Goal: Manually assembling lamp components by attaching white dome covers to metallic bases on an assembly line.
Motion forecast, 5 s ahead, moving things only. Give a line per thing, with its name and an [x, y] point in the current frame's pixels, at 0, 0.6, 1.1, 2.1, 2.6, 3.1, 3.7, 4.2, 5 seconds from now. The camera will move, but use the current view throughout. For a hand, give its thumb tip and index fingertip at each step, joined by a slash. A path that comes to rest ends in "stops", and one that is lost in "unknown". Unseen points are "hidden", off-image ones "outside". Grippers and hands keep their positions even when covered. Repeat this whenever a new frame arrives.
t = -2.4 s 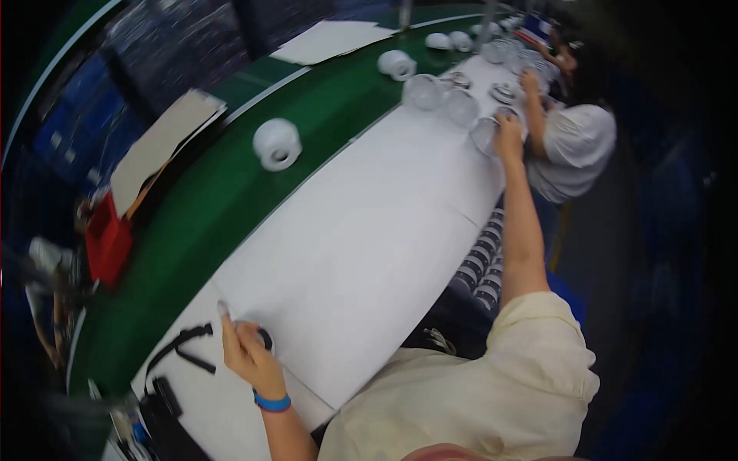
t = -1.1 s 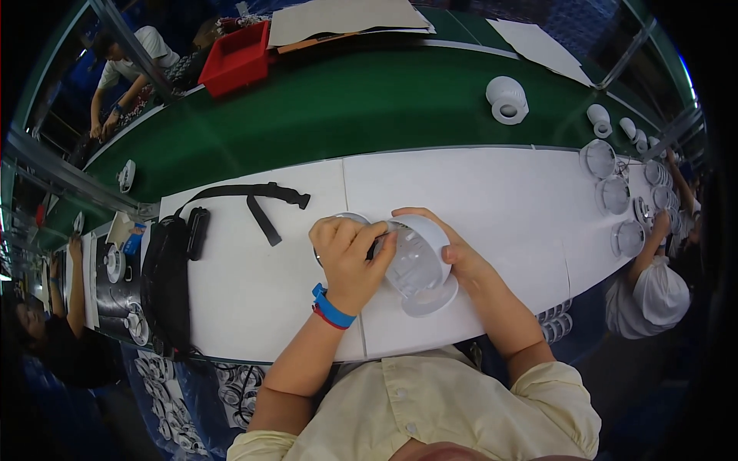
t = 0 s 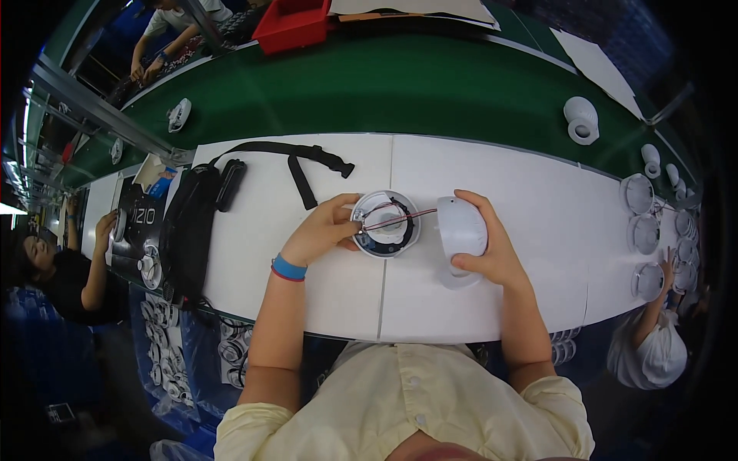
white dome cover: [461, 236] [479, 202] [479, 202] [450, 175] [433, 198] [400, 211] [477, 93] [523, 103] [523, 103]
round metallic lamp base with wires: [384, 224] [417, 220] [413, 217] [388, 174] [397, 197] hidden hidden hidden hidden
round metallic lamp base with wires: [179, 114] [179, 114] [179, 114] [179, 114] [179, 114] [179, 114] [179, 114] [277, 80] [401, 226]
left hand: [359, 226]/[364, 201] [410, 248]/[393, 208] [415, 251]/[394, 206] [394, 201]/[383, 169] [416, 230]/[403, 179] [358, 181]/[396, 171] [375, 190]/[387, 188] [334, 195]/[336, 188] [377, 235]/[359, 183]
right hand: [452, 262]/[457, 195] [429, 260]/[443, 244] [429, 251]/[430, 246] [444, 187]/[471, 142] [414, 220]/[462, 175] [400, 223]/[430, 179] [480, 73]/[495, 83] [270, 106]/[289, 90] [491, 220]/[495, 191]

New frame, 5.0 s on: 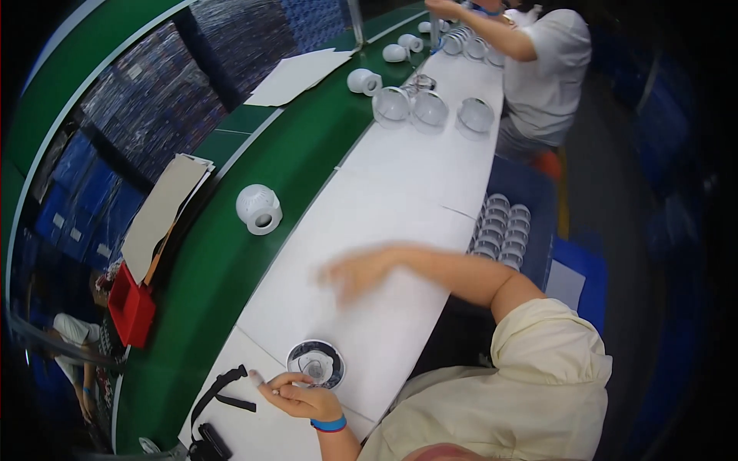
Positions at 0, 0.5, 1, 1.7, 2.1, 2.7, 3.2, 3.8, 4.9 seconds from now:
white dome cover: [428, 111] [404, 160] [350, 269] [337, 357] [341, 363] [347, 338] [307, 351] [289, 362] [249, 218]
round metallic lamp base with wires: [315, 364] [315, 364] [315, 364] [315, 364] [315, 364] [322, 355] [295, 351] hidden hidden
round metallic lamp base with wires: [150, 446] [150, 446] [150, 446] [150, 446] [150, 446] [150, 446] [150, 446] [150, 446] [166, 387]
left hand: [276, 392]/[242, 379] [298, 361]/[280, 354] [310, 348]/[307, 353] [314, 348]/[307, 349] [314, 357]/[308, 355] [318, 379]/[292, 354] [331, 363]/[288, 345] [259, 364]/[281, 340] [235, 383]/[234, 380]
right hand: [340, 281]/[320, 264] [428, 146]/[408, 126] [367, 277]/[341, 235] [349, 349]/[321, 321] [350, 357]/[322, 328] [353, 356]/[337, 306] [324, 374]/[309, 316] [296, 363]/[282, 329] [181, 372]/[173, 360]

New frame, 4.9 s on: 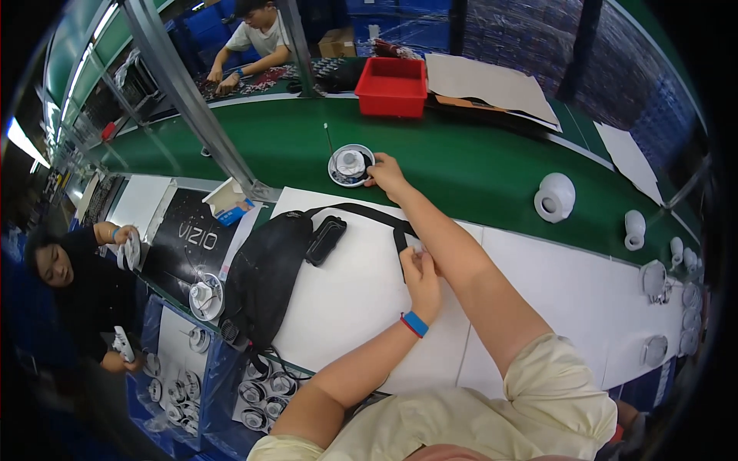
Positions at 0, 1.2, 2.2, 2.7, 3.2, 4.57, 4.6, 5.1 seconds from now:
white dome cover: [654, 278] [641, 268] [502, 309] [491, 322] [489, 326] [459, 303] [457, 304] [458, 284]
round metallic lamp base with wires: [351, 165] [457, 292] [457, 292] [457, 292] [457, 292] hidden hidden hidden
left hand: [422, 252]/[421, 247] [449, 306]/[456, 290] [474, 292]/[474, 291] [473, 297]/[478, 293] [476, 299]/[480, 298] [455, 299]/[464, 273] [450, 290]/[464, 269] [436, 256]/[466, 262]
right hand: [366, 173]/[369, 158] [648, 274]/[653, 260] [532, 310]/[500, 271] [508, 331]/[491, 281] [513, 324]/[486, 283] [465, 324]/[499, 282] [463, 325]/[497, 283] [480, 271]/[475, 256]

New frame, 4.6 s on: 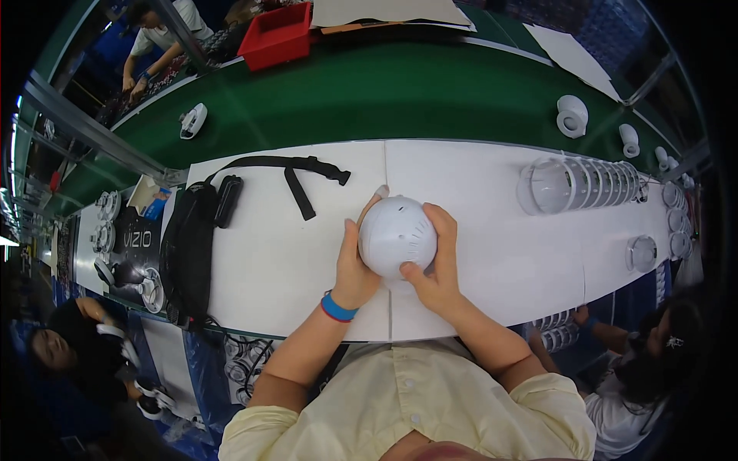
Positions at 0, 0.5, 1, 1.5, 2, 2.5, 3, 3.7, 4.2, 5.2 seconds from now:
white dome cover: [398, 236] [392, 216] [410, 87] [522, 122] stops
white dome cover: hidden hidden hidden [556, 239] [556, 239] [556, 239] [503, 227] [409, 250] [404, 256] [409, 243]
round metallic lamp base with wires: [193, 120] [193, 120] [193, 120] [193, 120] [244, 175] [327, 226] [327, 226] [327, 226] [327, 226] [348, 238]
left hand: [367, 225]/[386, 196] [351, 188]/[392, 188] [327, 186]/[326, 173] [292, 194]/[292, 179] [249, 220]/[226, 193] [379, 237]/[383, 212] [385, 217]/[380, 218] [384, 216]/[377, 214] [382, 223]/[381, 223] [345, 260]/[336, 214]
right hand: [398, 263]/[429, 205] [403, 195]/[401, 178] [430, 59]/[444, 70] [241, 112]/[275, 84] [326, 176]/[315, 161] [522, 205]/[541, 171] [506, 235]/[520, 203] [445, 240]/[408, 199] [429, 255]/[400, 208] unknown

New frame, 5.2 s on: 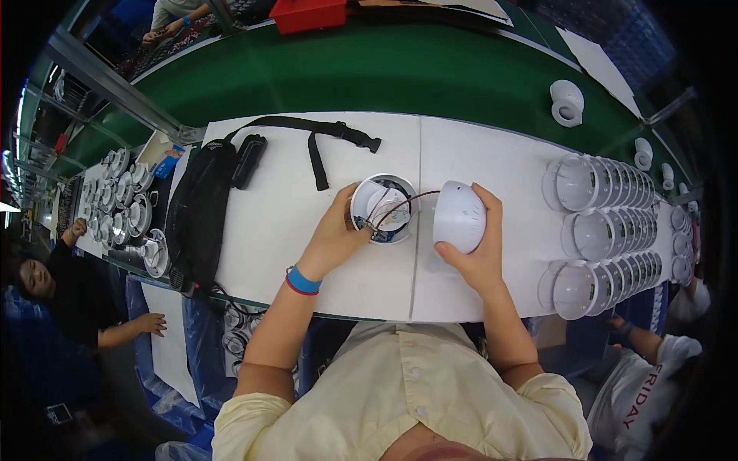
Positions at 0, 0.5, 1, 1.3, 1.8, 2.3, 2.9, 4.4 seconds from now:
white dome cover: [447, 220] [448, 216] [426, 196] [411, 210] [383, 177] [465, 71] [605, 127] [605, 127]
round metallic lamp base with wires: [384, 209] [387, 206] [393, 187] hidden hidden hidden hidden hidden
round metallic lamp base with wires: [155, 252] [155, 252] [155, 252] [155, 252] [155, 252] [173, 239] [176, 207] [402, 204]
left hand: [371, 234]/[366, 185] [377, 229]/[373, 181] [414, 224]/[397, 171] [359, 182]/[401, 165] [339, 171]/[359, 160] [166, 260]/[162, 262] [158, 236]/[156, 219] [477, 241]/[493, 217]

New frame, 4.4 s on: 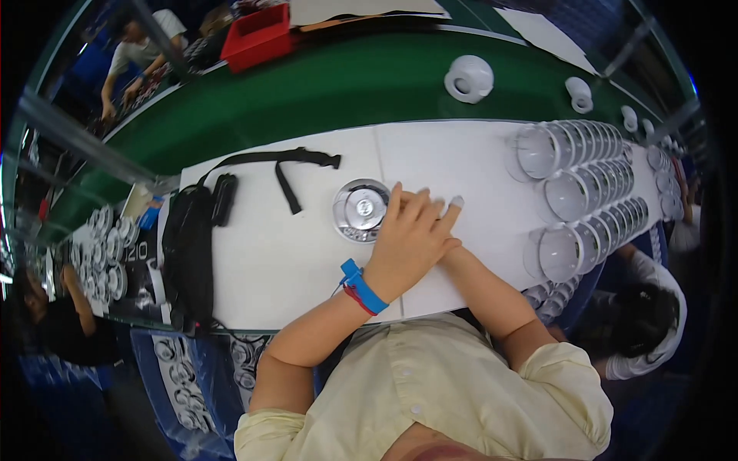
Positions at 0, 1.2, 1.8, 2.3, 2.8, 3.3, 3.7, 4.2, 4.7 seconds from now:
white dome cover: [553, 252] [553, 252] [553, 252] [553, 252] [550, 254] [492, 213] [447, 216] [432, 248] [430, 240]
round metallic lamp base with wires: hidden [147, 283] [139, 270] stops
left hand: [443, 232]/[452, 205] [153, 281]/[141, 278] [132, 286]/[139, 286] [349, 283]/[350, 262] [433, 273]/[440, 256] [409, 264]/[417, 259] [396, 214]/[391, 209] [403, 220]/[401, 215] [355, 215]/[345, 195]
right hand: [397, 214]/[396, 194] [448, 213]/[441, 193] [449, 213]/[441, 193] [400, 215]/[393, 181] [560, 249]/[566, 222] [490, 239]/[511, 180] [482, 210]/[445, 181] [457, 257]/[421, 201] [439, 262]/[428, 197]

